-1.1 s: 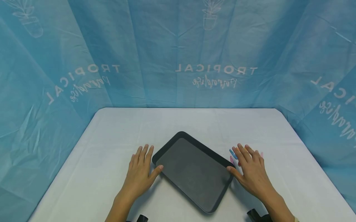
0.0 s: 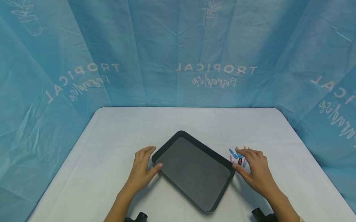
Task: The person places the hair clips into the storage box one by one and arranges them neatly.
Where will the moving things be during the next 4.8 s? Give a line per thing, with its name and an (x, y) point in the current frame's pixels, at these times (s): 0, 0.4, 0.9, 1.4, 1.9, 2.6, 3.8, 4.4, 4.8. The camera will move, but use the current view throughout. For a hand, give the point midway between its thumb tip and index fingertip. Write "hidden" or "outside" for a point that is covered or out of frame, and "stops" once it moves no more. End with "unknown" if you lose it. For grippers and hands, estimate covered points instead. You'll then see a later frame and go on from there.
right hand: (231, 158) (234, 158) (236, 159) (241, 159) (245, 159) (258, 163) (257, 156) stops

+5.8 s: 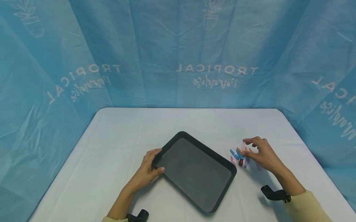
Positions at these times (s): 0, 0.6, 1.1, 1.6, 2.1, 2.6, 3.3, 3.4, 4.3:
pink hair clip: (244, 147) (211, 149) (192, 154) (178, 163) (172, 169) (170, 173) stops
right hand: (238, 147) (205, 149) (186, 154) (174, 162) (167, 169) (165, 173) (165, 175) (165, 174) (208, 147)

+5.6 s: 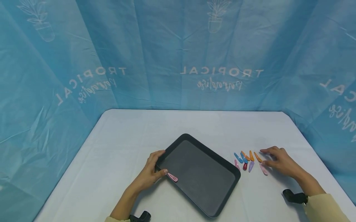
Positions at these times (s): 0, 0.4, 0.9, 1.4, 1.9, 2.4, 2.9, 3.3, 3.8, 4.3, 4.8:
orange hair clip: (258, 157) (258, 156) (257, 157) (257, 157) (257, 156) (246, 149) (219, 149) (197, 155) (182, 164) (176, 171) (175, 174)
right hand: (255, 157) (253, 157) (251, 155) (250, 155) (251, 155) (240, 149) (213, 148) (192, 155) (177, 164) (171, 171) (170, 173)

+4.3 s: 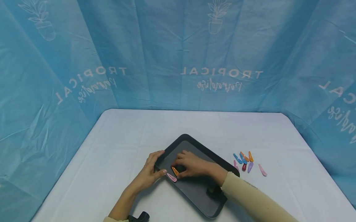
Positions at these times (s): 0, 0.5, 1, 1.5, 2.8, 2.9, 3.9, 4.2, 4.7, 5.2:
orange hair clip: (251, 157) (251, 157) (251, 157) (251, 157) (251, 157) (251, 157) (251, 157) (250, 157) (249, 155) (231, 149)
right hand: (171, 171) (169, 174) (169, 174) (176, 163) (242, 153) (243, 155) (244, 157) (244, 157) (243, 154) (224, 149)

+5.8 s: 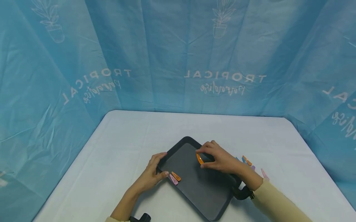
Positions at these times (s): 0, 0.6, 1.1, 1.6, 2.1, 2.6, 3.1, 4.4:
orange hair clip: (200, 159) (182, 168) (180, 172) stops
right hand: (194, 159) (177, 168) (174, 172) (173, 174) (174, 173) (190, 162) (234, 158) (257, 173)

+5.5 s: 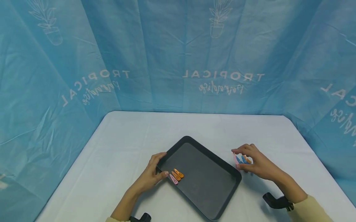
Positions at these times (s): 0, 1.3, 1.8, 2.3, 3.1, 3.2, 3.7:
pink hair clip: (236, 160) (183, 170) stops
right hand: (229, 159) (177, 170) (177, 171) (176, 171) (195, 156) (202, 154) (233, 152)

